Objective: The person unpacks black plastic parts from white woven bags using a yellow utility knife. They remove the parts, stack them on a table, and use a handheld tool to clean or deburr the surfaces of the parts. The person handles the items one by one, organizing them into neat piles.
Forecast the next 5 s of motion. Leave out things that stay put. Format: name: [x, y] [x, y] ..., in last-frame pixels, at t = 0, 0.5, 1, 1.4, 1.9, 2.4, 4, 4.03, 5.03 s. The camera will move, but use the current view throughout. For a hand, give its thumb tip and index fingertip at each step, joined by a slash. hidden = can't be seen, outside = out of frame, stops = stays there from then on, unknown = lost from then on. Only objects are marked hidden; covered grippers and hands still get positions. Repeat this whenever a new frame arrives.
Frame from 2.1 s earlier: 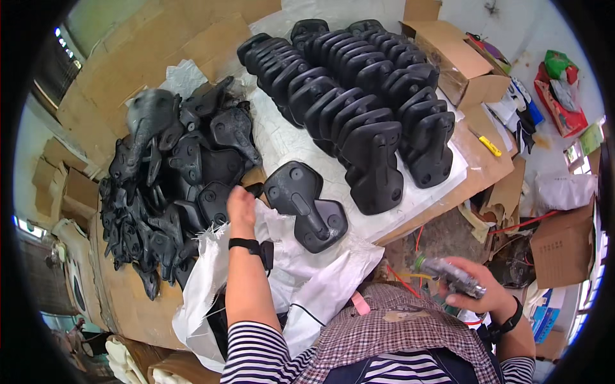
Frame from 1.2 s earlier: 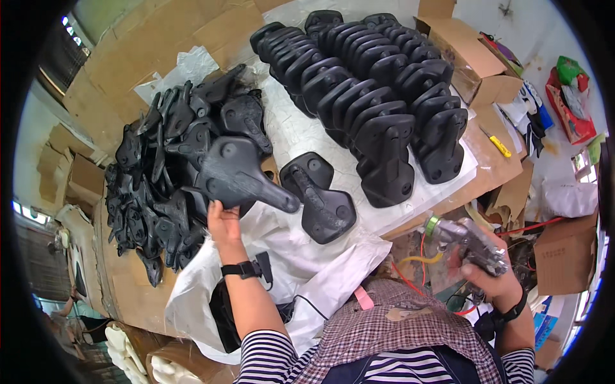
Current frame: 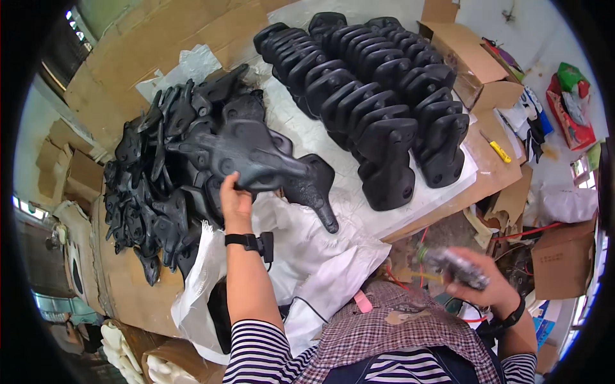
metal spray gun: [455, 267] [464, 266] [494, 193] [480, 151] [485, 158] stops
white woven bag: [283, 269] [283, 269] [283, 269] [283, 269] [278, 311] [252, 300] [220, 288] stops
black plastic saddle shell: [248, 158] [297, 178] [121, 107] hidden hidden hidden hidden hidden hidden
black plastic saddle shell: [274, 149] [322, 165] hidden hidden hidden hidden hidden hidden hidden
black plastic saddle shell: [311, 187] [319, 203] hidden hidden hidden hidden hidden hidden hidden
stack of black saddle shells: [219, 312] [219, 312] [219, 312] [219, 312] [219, 312] [219, 312] [217, 326] [217, 326] [228, 331]
left hand: [236, 174]/[234, 167] [282, 186]/[283, 182] [93, 140]/[98, 148] [226, 309]/[222, 305] [288, 328]/[286, 326] outside [203, 344]/[192, 336] [202, 344]/[191, 337] [227, 340]/[224, 332]
right hand: [449, 290]/[444, 256] [461, 282]/[460, 251] [489, 200]/[494, 182] [483, 146]/[485, 129] [363, 266]/[353, 261] [297, 292]/[294, 288] [251, 318]/[251, 307] [252, 325]/[251, 314] [246, 335]/[237, 305]

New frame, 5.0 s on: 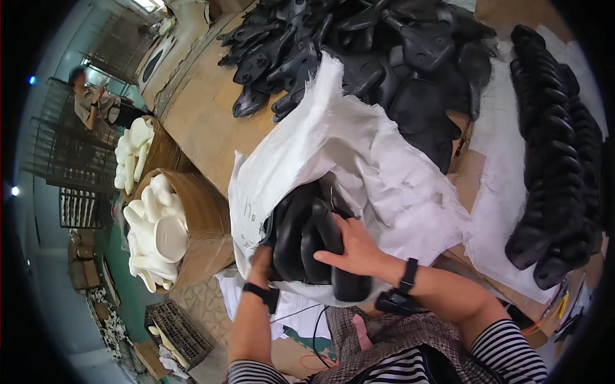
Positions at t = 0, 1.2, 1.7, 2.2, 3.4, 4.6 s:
stack of black saddle shells: [312, 240] [365, 264] [510, 204] [496, 200] [498, 198] [507, 205]
black plastic saddle shell: hidden hidden hidden [544, 281] [518, 284] [519, 271]
left hand: [275, 233]/[276, 221] [324, 259]/[320, 259] [477, 174]/[483, 164] [484, 195]/[463, 185] [502, 206]/[482, 180] [497, 216]/[477, 207]
right hand: [319, 256]/[336, 215] [403, 251]/[397, 237] [542, 254]/[560, 215] [519, 190]/[535, 180] [531, 303]/[536, 294] [515, 135]/[519, 123]

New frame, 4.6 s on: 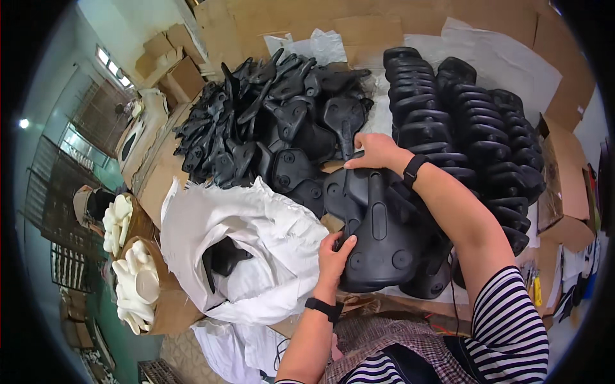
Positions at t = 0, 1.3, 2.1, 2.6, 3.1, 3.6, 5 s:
white woven bag: [245, 250] [245, 250] [245, 250] [239, 249] [244, 252] [260, 258] [272, 269]
black plastic saddle shell: [226, 257] [226, 257] [226, 257] [226, 257] [243, 260] [222, 256] [217, 273]
left hand: [352, 238]/[342, 235] [354, 239]/[350, 233] [346, 239]/[342, 226] [226, 269]/[220, 270] [218, 299]/[209, 288] [222, 294]/[212, 294] [221, 306]/[220, 305]
right hand: [347, 166]/[363, 152] [394, 261]/[397, 227] [394, 270]/[404, 242] [274, 297]/[269, 285] [259, 261]/[252, 250] [228, 254]/[228, 243] [227, 280]/[209, 271]

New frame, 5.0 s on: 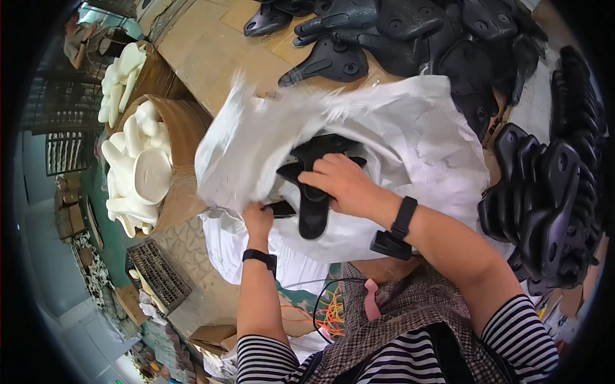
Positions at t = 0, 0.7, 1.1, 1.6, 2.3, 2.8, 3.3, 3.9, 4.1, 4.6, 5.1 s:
white woven bag: [346, 168] [346, 194] [340, 197] [404, 259] [427, 209] stops
black plastic saddle shell: [317, 182] [352, 269] [364, 258] [419, 193] [480, 218] [487, 247] [524, 294] [541, 322] [549, 322] [572, 296] [551, 276]
black plastic saddle shell: hidden hidden hidden [385, 231] [399, 177] [381, 149] [399, 243] [540, 324] [548, 320] [568, 295] [547, 275]
left hand: [266, 209]/[262, 207] [272, 237]/[279, 234] [289, 245]/[291, 228] [329, 289]/[324, 236] [375, 208]/[379, 171] [367, 172]/[371, 154] [394, 280]/[397, 249] [533, 340]/[541, 332] [544, 324]/[554, 319] [527, 301]/[538, 286] [521, 304]/[530, 289]
right hand: [328, 196]/[304, 179] [367, 286]/[339, 277] [369, 268]/[359, 245] [426, 216]/[439, 189] [485, 231]/[494, 211] [491, 269]/[514, 247] [536, 322]/[555, 303] [537, 351]/[554, 326] [548, 337]/[565, 323] [576, 301]/[584, 283] [561, 281]/[571, 273]

